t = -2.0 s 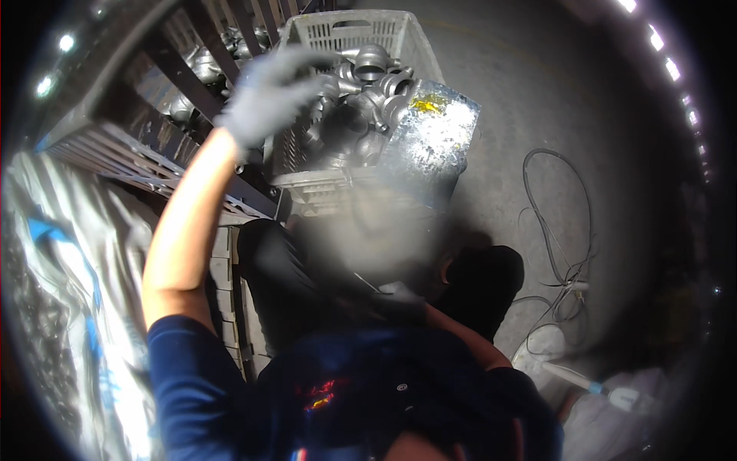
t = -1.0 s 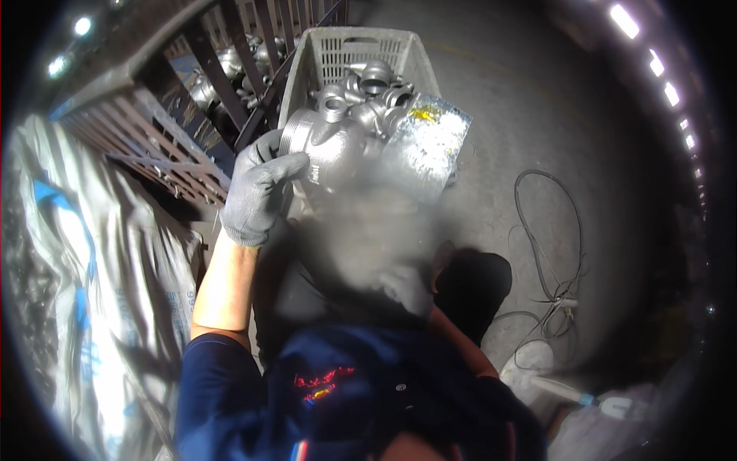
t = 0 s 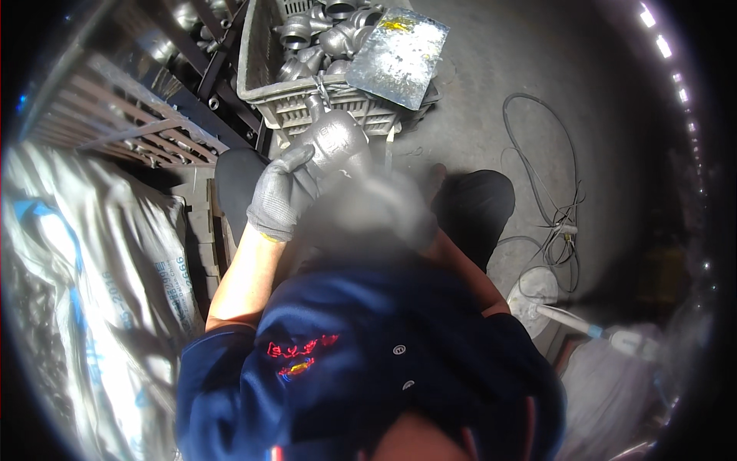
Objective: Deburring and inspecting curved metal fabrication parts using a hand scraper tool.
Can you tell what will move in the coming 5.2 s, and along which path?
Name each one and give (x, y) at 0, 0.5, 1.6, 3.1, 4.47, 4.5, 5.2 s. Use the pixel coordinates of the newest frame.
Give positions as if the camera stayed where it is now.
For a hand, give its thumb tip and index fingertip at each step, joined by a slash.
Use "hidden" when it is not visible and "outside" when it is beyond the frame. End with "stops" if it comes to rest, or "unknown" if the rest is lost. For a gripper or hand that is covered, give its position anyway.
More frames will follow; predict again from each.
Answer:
silver cast metal pipe fitting: (337, 144) (338, 150) (314, 155) (316, 159) (317, 159) (317, 158) (312, 152)
thin metal hand scraper: (389, 154) (397, 154) (337, 181) (341, 189) hidden hidden (349, 168)
left hand: (306, 148)/(325, 129) (297, 155)/(311, 149) (270, 138)/(292, 126) (271, 139)/(288, 128) (272, 137)/(309, 129) (271, 137)/(308, 129) (267, 140)/(301, 128)
right hand: (368, 184)/(362, 190) (381, 189)/(371, 192) (379, 202)/(356, 181) (375, 195)/(358, 177) (380, 201)/(365, 179) (381, 200)/(366, 176) (377, 206)/(366, 180)

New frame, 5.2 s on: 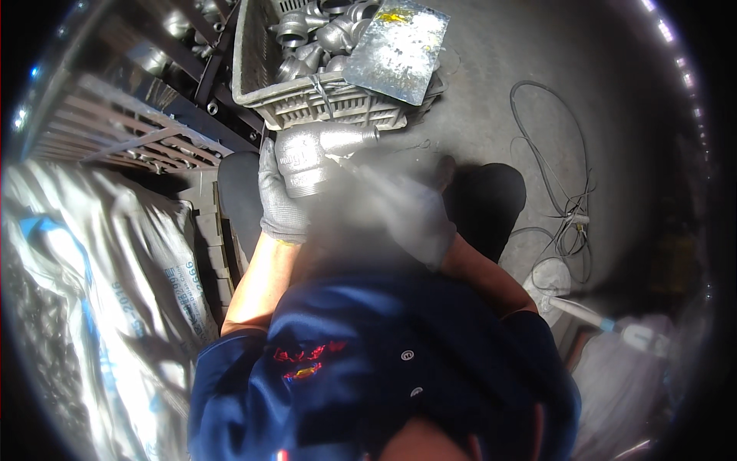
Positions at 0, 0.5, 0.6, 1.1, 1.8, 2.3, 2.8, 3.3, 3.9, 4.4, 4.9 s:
silver cast metal pipe fitting: (313, 153) (314, 155) (315, 155) (316, 156) (316, 157) (316, 159) (317, 157) (317, 156) (319, 158) (337, 167) (351, 176)
thin metal hand scraper: (352, 168) (345, 168) (348, 170) (354, 174) (344, 184) (345, 177) (353, 172) (355, 170) (378, 159) (398, 150) (397, 154)
left hand: (266, 144)/(301, 129) (268, 145)/(302, 132) (268, 146)/(301, 132) (272, 145)/(306, 131) (269, 144)/(302, 131) (269, 144)/(293, 132) (272, 144)/(302, 131) (274, 145)/(309, 133) (274, 145)/(304, 133) (295, 151)/(334, 141) (320, 167)/(334, 168)
right hand: (383, 206)/(370, 180) (381, 204)/(368, 177) (381, 205)/(369, 177) (378, 209)/(368, 183) (381, 210)/(361, 189) (374, 199)/(355, 192) (387, 201)/(373, 178) (385, 206)/(374, 181) (388, 199)/(379, 165) (388, 169)/(385, 129) (380, 176)/(380, 151)

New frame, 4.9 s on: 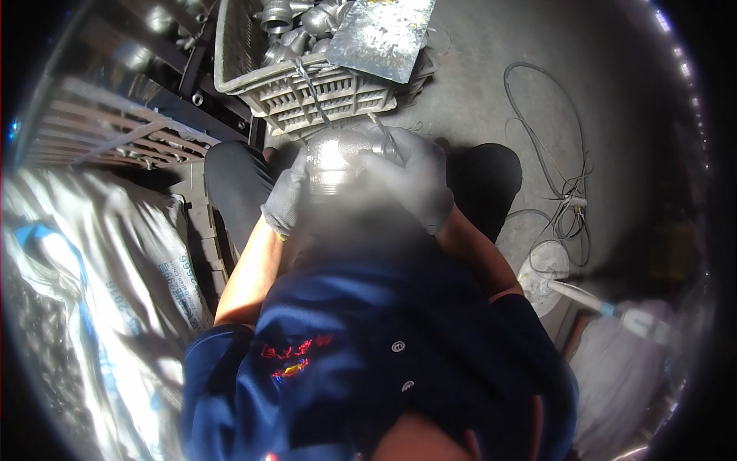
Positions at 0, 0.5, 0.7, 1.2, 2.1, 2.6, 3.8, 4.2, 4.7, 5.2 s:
silver cast metal pipe fitting: (340, 159) (344, 165) (346, 170) (350, 168) (359, 170) (361, 171) (326, 146) hidden (69, 46) hidden
thin metal hand scraper: (385, 135) (373, 149) (376, 146) (384, 144) (398, 133) (432, 115) hidden hidden (387, 200) (390, 191)
left hand: (308, 152)/(323, 153) (363, 176)/(350, 133) (348, 170)/(348, 144) (345, 172)/(351, 139) (351, 197)/(346, 140) (320, 158)/(331, 147) (278, 138)/(290, 135) unknown
right hand: (368, 158)/(367, 132) (360, 169)/(366, 146) (363, 167)/(373, 154) (370, 163)/(382, 158) (375, 161)/(382, 149) (400, 147)/(395, 137) (391, 155)/(379, 163) (390, 170)/(382, 152) (390, 217)/(380, 215) (390, 217)/(392, 224)

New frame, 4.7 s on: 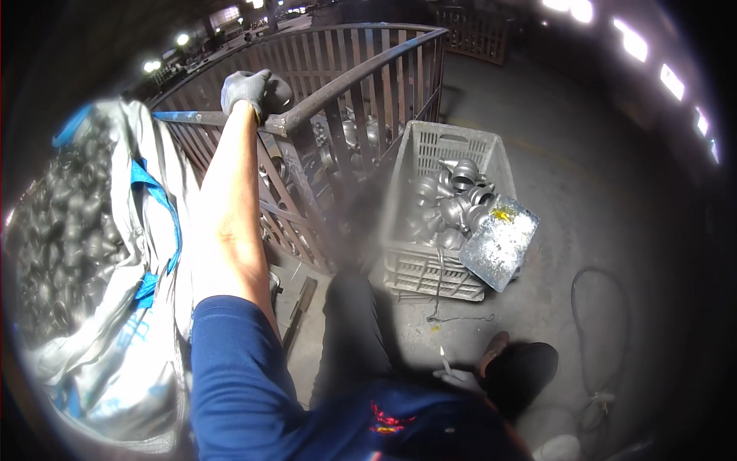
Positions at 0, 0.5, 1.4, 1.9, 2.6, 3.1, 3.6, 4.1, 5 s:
thin metal hand scraper: (446, 363) (454, 356) (427, 365) (405, 358) (409, 353) (409, 352) (466, 353) (524, 349) (543, 377)
left hand: (267, 69)/(250, 77) (365, 248)/(375, 244) (381, 389)/(400, 381) (382, 382)/(393, 375) (368, 398)/(380, 389) (375, 391)/(388, 381) (398, 380)/(413, 370) (437, 398)/(459, 396) (433, 397)/(443, 394)
right hand: (442, 377)/(435, 373) (446, 375)/(445, 380) (425, 390)/(424, 389) (409, 380)/(409, 378) (409, 384)/(410, 382) (410, 383)/(413, 381) (448, 370)/(444, 358) (496, 361)/(498, 353) (515, 384)/(508, 379)

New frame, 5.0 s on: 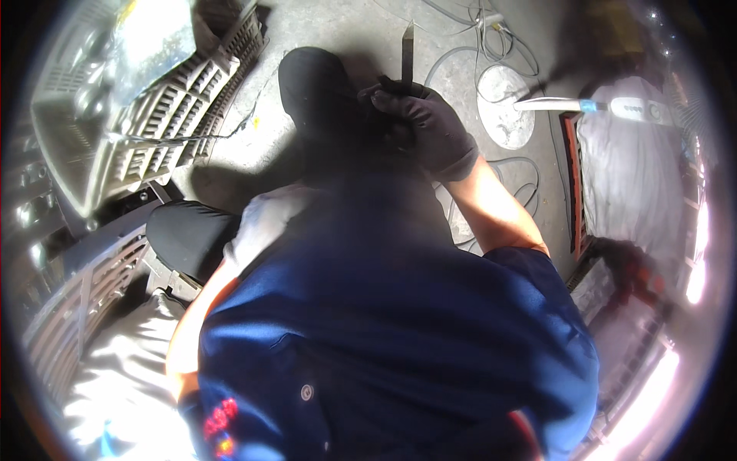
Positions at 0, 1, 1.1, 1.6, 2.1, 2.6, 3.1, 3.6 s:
thin metal hand scraper: (408, 58) (337, 120) (347, 115) hidden hidden hidden hidden hidden
left hand: (317, 218)/(324, 197) (329, 203)/(325, 188) (329, 193)/(320, 174) (339, 199)/(341, 184) (339, 208)/(345, 195) (345, 203)/(354, 185) (340, 205)/(344, 188) (343, 204)/(342, 186)
right hand: (381, 99)/(365, 101) (347, 194)/(345, 182) (346, 194)/(342, 183) (354, 190)/(342, 186) (347, 193)/(336, 190) (350, 189)/(338, 181) (345, 186)/(333, 185) (340, 189)/(334, 180)

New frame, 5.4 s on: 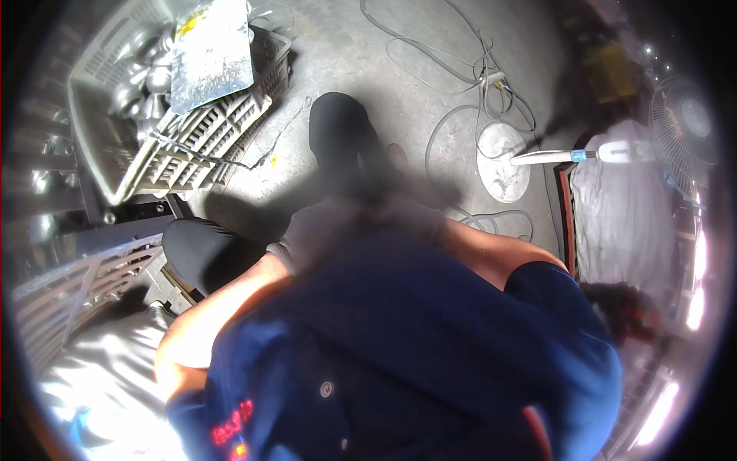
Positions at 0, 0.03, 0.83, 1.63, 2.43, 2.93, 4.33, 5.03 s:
thin metal hand scraper: (363, 168) (362, 169) (355, 165) hidden (341, 166) (339, 204) hidden hidden
left hand: (360, 232)/(361, 217) (361, 232)/(362, 217) (350, 231)/(348, 217) (357, 227)/(349, 216) (361, 240)/(354, 202) (328, 232)/(336, 214) (340, 234)/(347, 202) (343, 224)/(345, 202)
right hand: (363, 221)/(350, 216) (364, 220)/(349, 214) (360, 226)/(348, 214) (351, 237)/(346, 226) (360, 230)/(347, 212) (359, 240)/(352, 224) (363, 225)/(360, 226) (360, 231)/(357, 227)

